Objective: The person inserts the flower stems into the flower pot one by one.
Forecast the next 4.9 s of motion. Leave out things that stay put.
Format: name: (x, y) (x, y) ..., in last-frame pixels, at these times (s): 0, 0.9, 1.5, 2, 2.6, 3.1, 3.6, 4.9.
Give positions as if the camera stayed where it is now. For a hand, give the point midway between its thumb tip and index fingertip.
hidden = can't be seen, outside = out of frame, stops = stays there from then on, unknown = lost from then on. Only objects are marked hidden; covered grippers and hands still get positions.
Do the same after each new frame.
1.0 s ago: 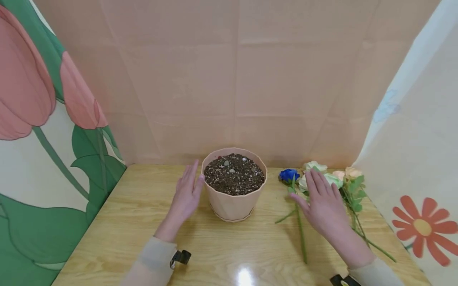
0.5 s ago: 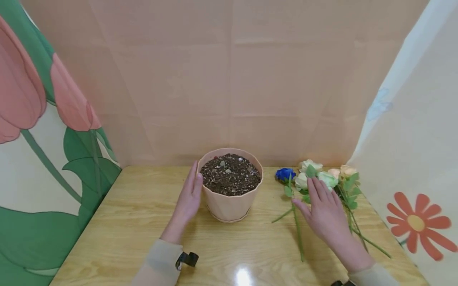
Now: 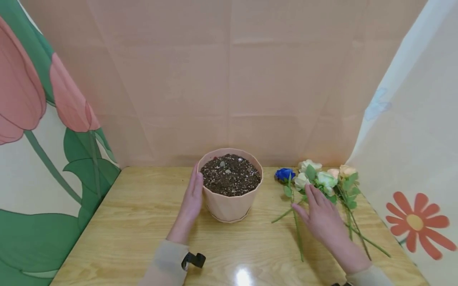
pale green rose: (327, 180) (327, 180) (327, 180) (327, 180) (326, 180) (326, 179) (326, 180) (327, 157)
right hand: (308, 194) (302, 201) (302, 205) (299, 208) (304, 207) (313, 205) (313, 205) (316, 190)

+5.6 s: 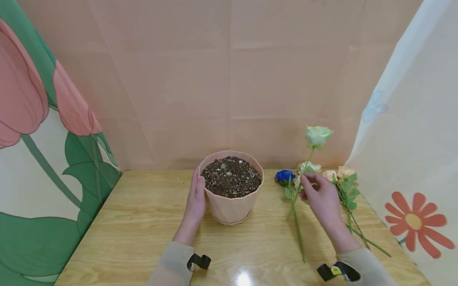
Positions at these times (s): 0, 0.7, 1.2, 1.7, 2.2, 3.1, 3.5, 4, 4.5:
pale green rose: (318, 137) (316, 109) (309, 85) (274, 81) (242, 91) (216, 103) (214, 106) (217, 110) (214, 113)
right hand: (309, 176) (304, 158) (293, 142) (263, 139) (238, 141) (228, 148) (227, 151) (229, 156) (228, 158)

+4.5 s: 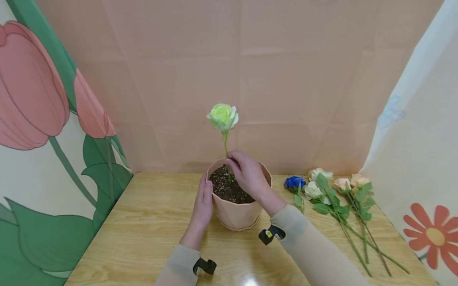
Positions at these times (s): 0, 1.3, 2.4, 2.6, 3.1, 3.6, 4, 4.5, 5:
right hand: (236, 162) (234, 163) (261, 149) (272, 150) (299, 159) (311, 174) (313, 189) (314, 205) (313, 211)

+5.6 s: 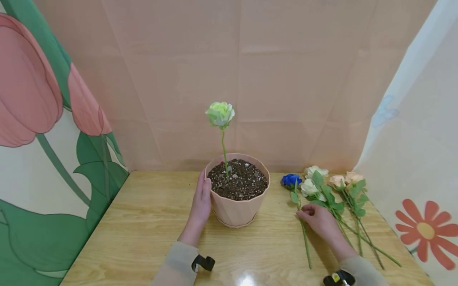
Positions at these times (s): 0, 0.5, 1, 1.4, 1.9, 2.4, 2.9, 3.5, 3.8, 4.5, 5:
blue rose: (291, 182) (292, 181) (288, 182) (280, 183) (288, 169) (292, 142) (307, 111) (317, 77) (299, 71) (260, 83) (249, 88)
right hand: (309, 210) (309, 213) (309, 215) (311, 214) (312, 203) (312, 181) (307, 162) (298, 138) (284, 132) (256, 134) (249, 136)

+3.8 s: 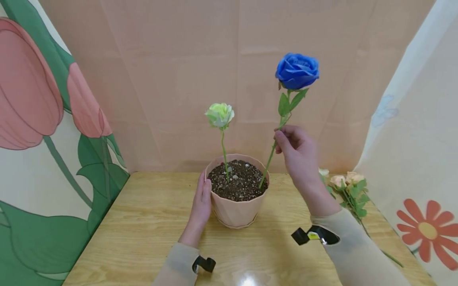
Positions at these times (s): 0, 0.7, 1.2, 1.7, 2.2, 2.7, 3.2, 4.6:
blue rose: (297, 71) (259, 84) (247, 89) (243, 99) (248, 103) stops
right hand: (284, 132) (255, 135) (248, 136) (248, 144) (248, 147) (247, 150) stops

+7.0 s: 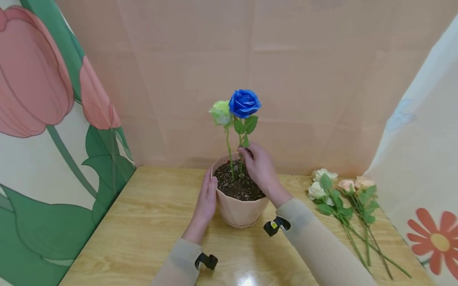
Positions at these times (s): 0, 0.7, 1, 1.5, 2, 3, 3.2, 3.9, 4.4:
right hand: (248, 152) (248, 153) (248, 152) (252, 146) (267, 147) (329, 170) (338, 177) (351, 198) (352, 208)

